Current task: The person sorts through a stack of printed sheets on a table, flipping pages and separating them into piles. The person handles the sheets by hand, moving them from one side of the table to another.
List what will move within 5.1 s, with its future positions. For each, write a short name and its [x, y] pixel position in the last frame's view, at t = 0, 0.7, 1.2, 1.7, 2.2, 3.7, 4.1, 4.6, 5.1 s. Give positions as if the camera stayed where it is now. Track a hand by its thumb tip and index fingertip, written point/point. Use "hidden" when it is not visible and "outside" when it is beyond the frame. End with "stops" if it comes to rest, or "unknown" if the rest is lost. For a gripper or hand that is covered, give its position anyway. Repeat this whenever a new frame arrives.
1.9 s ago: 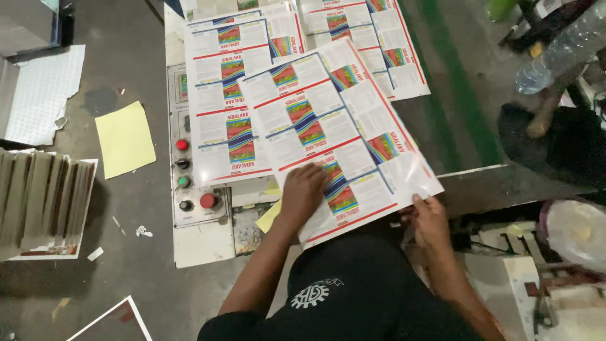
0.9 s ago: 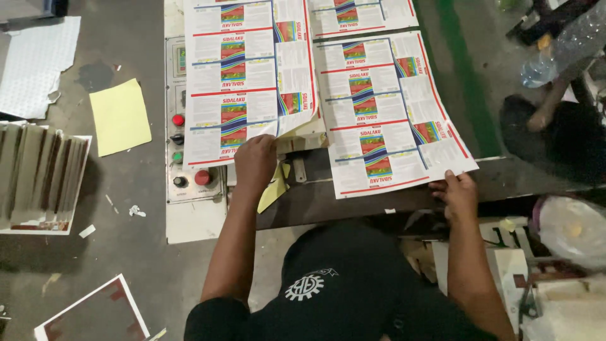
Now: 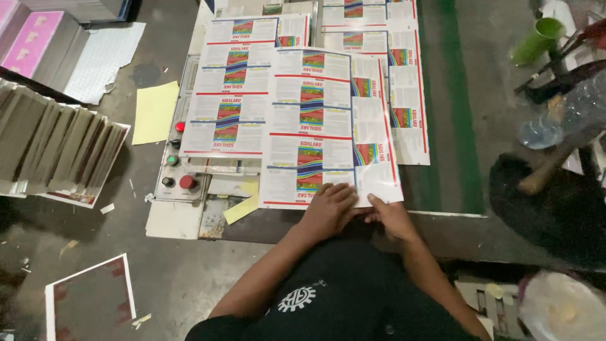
printed label sheet: [328, 128] [367, 145] [347, 153] [328, 137] [305, 24] [305, 24] [305, 24] [305, 24] hidden
printed label sheet: [237, 87] [237, 87] [228, 92] [217, 83] [215, 76] [253, 114] [300, 120] [281, 31] [281, 31]
printed label sheet: hidden hidden hidden hidden hidden [209, 80] [209, 80] [223, 80] [235, 74]
left hand: [352, 209]/[353, 194] [272, 161]/[265, 147] [250, 136]/[250, 141] [249, 140]/[251, 139] [250, 137]/[250, 135] [305, 171]/[303, 171] [263, 161]/[260, 143] [263, 141]/[258, 143] [289, 146]/[285, 144]
right hand: [369, 199]/[364, 193] [430, 209]/[431, 203] [430, 225]/[432, 219] [412, 210]/[411, 207] [388, 279]/[387, 287] [379, 210]/[377, 204] [401, 222]/[399, 217] [397, 186]/[395, 182] [354, 191]/[352, 181]

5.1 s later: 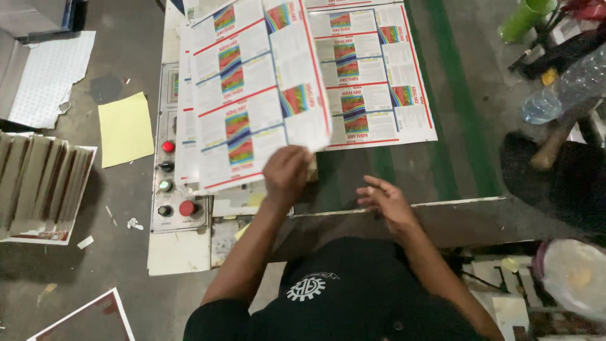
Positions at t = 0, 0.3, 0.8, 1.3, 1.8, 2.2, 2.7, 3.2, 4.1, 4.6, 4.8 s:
printed label sheet: [258, 90] [303, 125] [373, 138] [382, 142] [372, 117] [356, 39] [356, 39] [356, 39] [356, 39] hidden hidden
printed label sheet: hidden [208, 99] [208, 99] [239, 96] [235, 96] [267, 111] [339, 117] [387, 143] [381, 126] [349, 43] [349, 43]
printed label sheet: hidden hidden hidden hidden hidden hidden [239, 124] [242, 114] [242, 101] [294, 125] [322, 125]
left hand: [309, 155]/[304, 153] [358, 200]/[354, 186] [287, 178]/[275, 149] [269, 151]/[267, 150] [250, 147]/[248, 146] [326, 176]/[323, 171] [305, 172]/[293, 155] [284, 194]/[270, 160] [259, 154]/[256, 153] [336, 198]/[338, 188] [342, 208]/[341, 195]
right hand: [371, 188]/[365, 177] [369, 186]/[362, 185] [443, 205]/[440, 198] [451, 212]/[448, 205] [433, 188]/[431, 183] [377, 193]/[371, 183] [417, 183]/[414, 181] [459, 215]/[457, 208] [436, 193]/[432, 190] [381, 198]/[374, 188] [384, 193]/[379, 188]

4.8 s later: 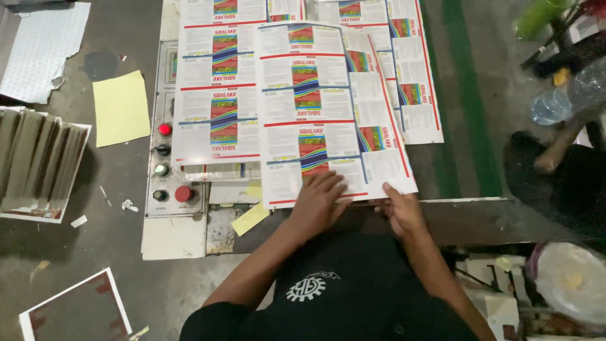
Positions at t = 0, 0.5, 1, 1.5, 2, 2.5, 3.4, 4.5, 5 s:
printed label sheet: [331, 114] [387, 135] [394, 140] [388, 137] outside outside outside outside hidden
printed label sheet: [223, 81] [223, 81] [245, 82] [249, 83] [239, 71] [295, 123] [398, 139] [365, 45] [365, 45]
printed label sheet: hidden hidden hidden hidden hidden [204, 81] [243, 77] [264, 78] [347, 125]
left hand: [344, 200]/[344, 187] [275, 163]/[265, 134] [255, 133]/[256, 134] [257, 131]/[252, 133] [238, 121]/[228, 130] [360, 204]/[354, 196] [267, 153]/[266, 150] [281, 162]/[280, 156] [351, 200]/[352, 191]
right hand: [385, 186]/[380, 181] [442, 204]/[444, 195] [449, 212]/[450, 204] [439, 207]/[440, 200] [433, 195]/[435, 186] [365, 199]/[360, 195] [453, 215]/[450, 211] [409, 201]/[410, 190] [389, 191]/[378, 195]

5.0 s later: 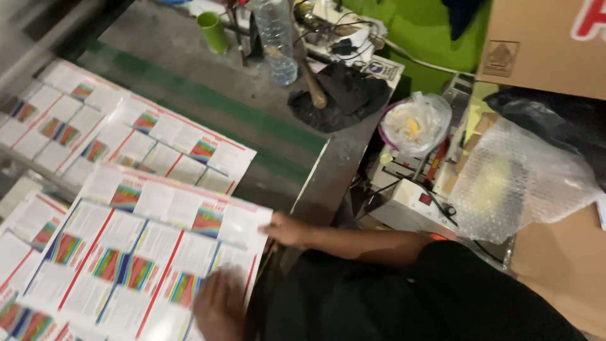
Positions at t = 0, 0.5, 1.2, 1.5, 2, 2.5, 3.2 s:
printed label sheet: [142, 260] [201, 223] [196, 231] [181, 229] [140, 218] stops
printed label sheet: [24, 242] [24, 242] outside outside outside [145, 259] [228, 192]
printed label sheet: hidden hidden hidden hidden hidden outside [66, 333]
left hand: [233, 280]/[226, 272] [169, 337]/[149, 328] outside outside [142, 337]/[133, 337] [217, 287]/[208, 282] outside/[154, 325]
right hand: [258, 230]/[258, 239] [313, 198]/[308, 195] [311, 203]/[308, 203] [294, 199]/[291, 198] [277, 218]/[270, 212] [258, 222]/[255, 222] [311, 186]/[306, 183]

